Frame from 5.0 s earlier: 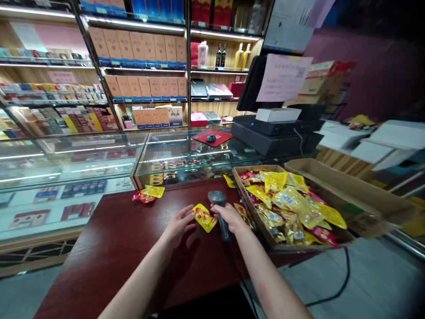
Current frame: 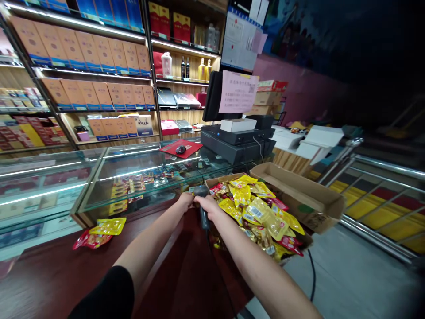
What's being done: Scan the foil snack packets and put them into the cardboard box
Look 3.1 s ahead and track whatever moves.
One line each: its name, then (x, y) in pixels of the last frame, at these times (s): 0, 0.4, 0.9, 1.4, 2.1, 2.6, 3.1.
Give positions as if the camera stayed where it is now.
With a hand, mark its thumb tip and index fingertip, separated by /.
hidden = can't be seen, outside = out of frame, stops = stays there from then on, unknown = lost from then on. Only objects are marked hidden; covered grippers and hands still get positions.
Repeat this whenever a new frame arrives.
handheld barcode scanner: (201, 200) (188, 212) (169, 239) (171, 234) (166, 259) (161, 277) (162, 277)
yellow foil snack packet: (181, 208) (171, 213) (146, 229) (156, 230) (149, 217) (152, 215) (152, 215)
left hand: (198, 196)/(200, 195) (167, 210)/(170, 207) (145, 229)/(145, 226) (156, 226)/(157, 223) (151, 218)/(150, 214) (152, 216)/(152, 212) (153, 215)/(154, 212)
right hand: (194, 200)/(195, 201) (180, 209)/(179, 208) (162, 238)/(156, 232) (165, 233)/(160, 226) (154, 270)/(158, 268) (144, 288)/(153, 291) (147, 288)/(156, 292)

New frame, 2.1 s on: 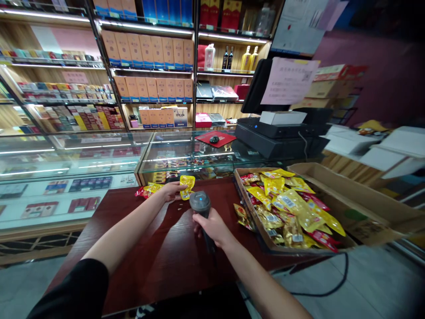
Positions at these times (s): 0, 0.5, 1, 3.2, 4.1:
handheld barcode scanner: (202, 213) (198, 221) (199, 221) (241, 219) (189, 208)
gold foil snack packet: (243, 216) (243, 216) (243, 216) hidden (169, 207)
right hand: (193, 216)/(195, 216) (187, 224)/(192, 228) (189, 224)/(194, 229) (232, 218)/(229, 210) (180, 205)/(180, 203)

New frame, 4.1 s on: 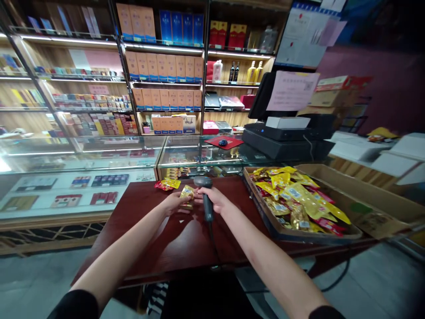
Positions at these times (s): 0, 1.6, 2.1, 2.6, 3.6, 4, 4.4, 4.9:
handheld barcode scanner: (206, 194) (224, 217) (224, 224) (229, 207) (313, 197) (228, 191) (212, 192) (224, 197)
gold foil snack packet: (187, 194) (205, 189) hidden hidden hidden hidden hidden hidden
yellow foil snack packet: (171, 183) (171, 183) (171, 183) (171, 183) (171, 183) (171, 183) (178, 184) (208, 194)
red foil snack packet: (162, 186) (162, 186) (162, 186) (162, 186) (162, 186) (162, 186) (164, 184) (210, 205)
left hand: (193, 198)/(192, 196) (208, 184)/(205, 183) unknown
right hand: (198, 191)/(198, 190) (213, 217)/(214, 220) (213, 223)/(217, 230) (220, 206)/(218, 204) (296, 192)/(293, 187) (219, 190)/(217, 187) (204, 192)/(203, 189) (218, 194)/(216, 191)

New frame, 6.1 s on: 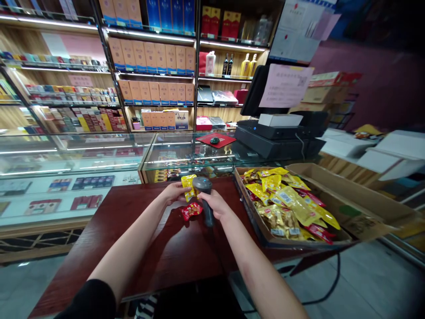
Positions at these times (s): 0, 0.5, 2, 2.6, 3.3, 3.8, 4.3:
handheld barcode scanner: (205, 196) (204, 218) (267, 184) (331, 193) (217, 209) stops
yellow foil snack packet: (189, 186) (192, 185) (242, 176) (285, 173) hidden hidden hidden
left hand: (192, 189)/(192, 186) (195, 187)/(194, 184) (251, 179)/(246, 177) (291, 178)/(278, 171) (193, 205)/(191, 198) (192, 207)/(191, 204) (195, 206)/(196, 205)
right hand: (198, 196)/(197, 195) (192, 218)/(194, 222) (256, 180)/(254, 178) (316, 184)/(316, 181) (209, 206)/(208, 202) stops

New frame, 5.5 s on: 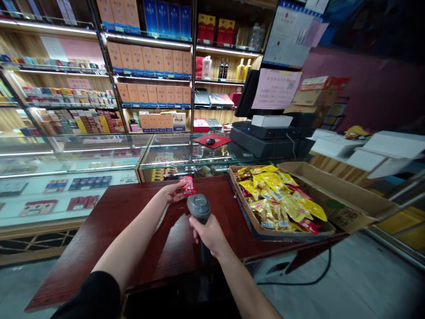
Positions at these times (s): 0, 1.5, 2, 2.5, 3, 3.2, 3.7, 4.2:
handheld barcode scanner: (201, 217) (276, 176) (275, 234) (313, 268) (354, 240) (337, 249) (283, 221) (263, 202)
red foil snack packet: (188, 185) (246, 172) stops
shallow cardboard box: (278, 202) (278, 202) (278, 202) (278, 202) (280, 205) (268, 209) (203, 217) (203, 214)
pile of foil snack packets: (278, 198) (278, 198) (278, 198) (278, 198) (281, 199) (270, 205) (204, 211) (202, 208)
left hand: (187, 183)/(186, 186) (250, 169)/(241, 169) (228, 188)/(227, 175) (250, 139)/(244, 146) (268, 238)/(265, 235) (239, 231)/(238, 232) (155, 204)/(163, 199) (193, 260)/(164, 228)
right hand: (191, 218)/(193, 225) (264, 171)/(265, 168) (267, 239)/(257, 225) (300, 269)/(285, 253) (339, 236)/(341, 232) (321, 243)/(320, 238) (273, 215)/(268, 210) (256, 201)/(255, 200)

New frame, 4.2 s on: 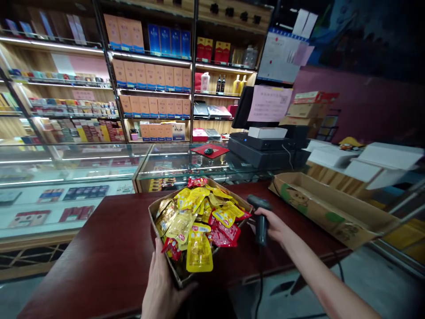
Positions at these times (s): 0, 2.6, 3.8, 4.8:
handheld barcode scanner: (260, 215) (254, 156) (343, 259) hidden
shallow cardboard box: (199, 229) (179, 166) (279, 214) (253, 208)
pile of foil snack packets: (199, 222) (185, 222) (185, 222) (177, 218)
left hand: (188, 281)/(158, 245) (140, 162)/(136, 167) (290, 250)/(273, 245) (157, 259)/(148, 229)
right hand: (254, 215)/(253, 214) (241, 150)/(240, 149) (321, 258)/(323, 252) unknown

